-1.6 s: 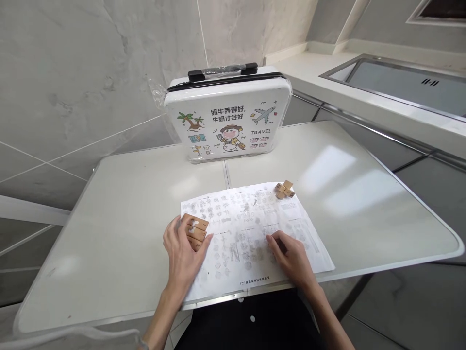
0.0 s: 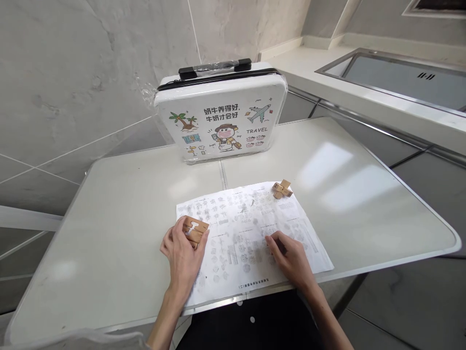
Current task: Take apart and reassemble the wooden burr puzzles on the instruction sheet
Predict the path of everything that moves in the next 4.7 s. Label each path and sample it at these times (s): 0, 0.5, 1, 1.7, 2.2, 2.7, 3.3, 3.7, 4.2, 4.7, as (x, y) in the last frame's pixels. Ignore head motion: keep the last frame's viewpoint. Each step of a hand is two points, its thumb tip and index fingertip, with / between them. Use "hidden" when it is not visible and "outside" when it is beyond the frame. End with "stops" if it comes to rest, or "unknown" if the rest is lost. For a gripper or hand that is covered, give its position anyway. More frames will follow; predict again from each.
slotted wooden puzzle bar: (193, 243) (197, 240) (231, 244) (220, 242) (201, 242) (204, 250) (209, 259) (210, 270) (221, 275) (228, 267)
notched wooden puzzle bar with dark mark: (194, 233) (200, 232) (236, 238) (231, 238) (228, 244) (211, 279) (214, 270) (219, 271) (218, 269) (225, 257)
notched reddish wooden puzzle bar: (197, 224) (203, 223) (243, 234) stops
left hand: (206, 232)/(187, 217) (212, 233)/(194, 214) (244, 252)/(238, 217) (228, 257)/(217, 222) (190, 255)/(200, 225) (182, 251)/(211, 239) (191, 269)/(220, 249) (193, 292)/(224, 270) (209, 296)/(235, 278) (225, 296)/(214, 251)
right hand: (267, 238)/(273, 252) (267, 238)/(273, 252) (268, 237)/(273, 251) (240, 250)/(238, 242) (228, 261)/(227, 245) (207, 318)/(214, 283) (217, 288)/(216, 261) (227, 277)/(231, 271) (228, 275)/(229, 272) (232, 270)/(231, 269)

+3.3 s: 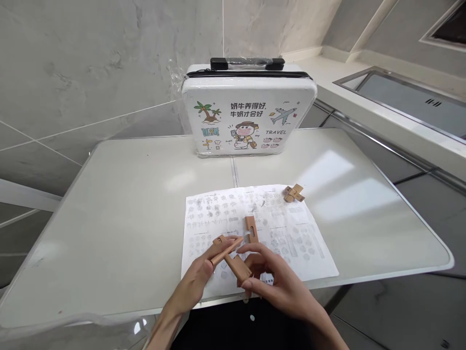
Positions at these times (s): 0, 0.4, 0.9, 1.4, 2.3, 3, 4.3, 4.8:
slotted wooden puzzle bar: (226, 252) (233, 262) (242, 268) (246, 262) (249, 253) (251, 254) (225, 258) (223, 262)
notched wooden puzzle bar with dark mark: (233, 262) (237, 265) (237, 262) (243, 251) (241, 249) (243, 249) (225, 252) (229, 258)
notched reddish wooden puzzle bar: (252, 232) (252, 232) (252, 232) (252, 232) (252, 232) (252, 232) (258, 237) (249, 260)
left hand: (210, 260)/(235, 243) (219, 283)/(247, 264) (232, 288)/(254, 272) (242, 290)/(231, 244) (232, 271)/(238, 261) (233, 267)/(243, 262) (214, 261)/(215, 257) (220, 263)/(219, 262)
right hand: (239, 280)/(234, 255) (249, 271)/(248, 266) (249, 269)/(245, 266) (253, 264)/(248, 264) (248, 264)/(242, 265) (249, 265)/(241, 257) (268, 239)/(259, 238) (257, 259)/(254, 251)

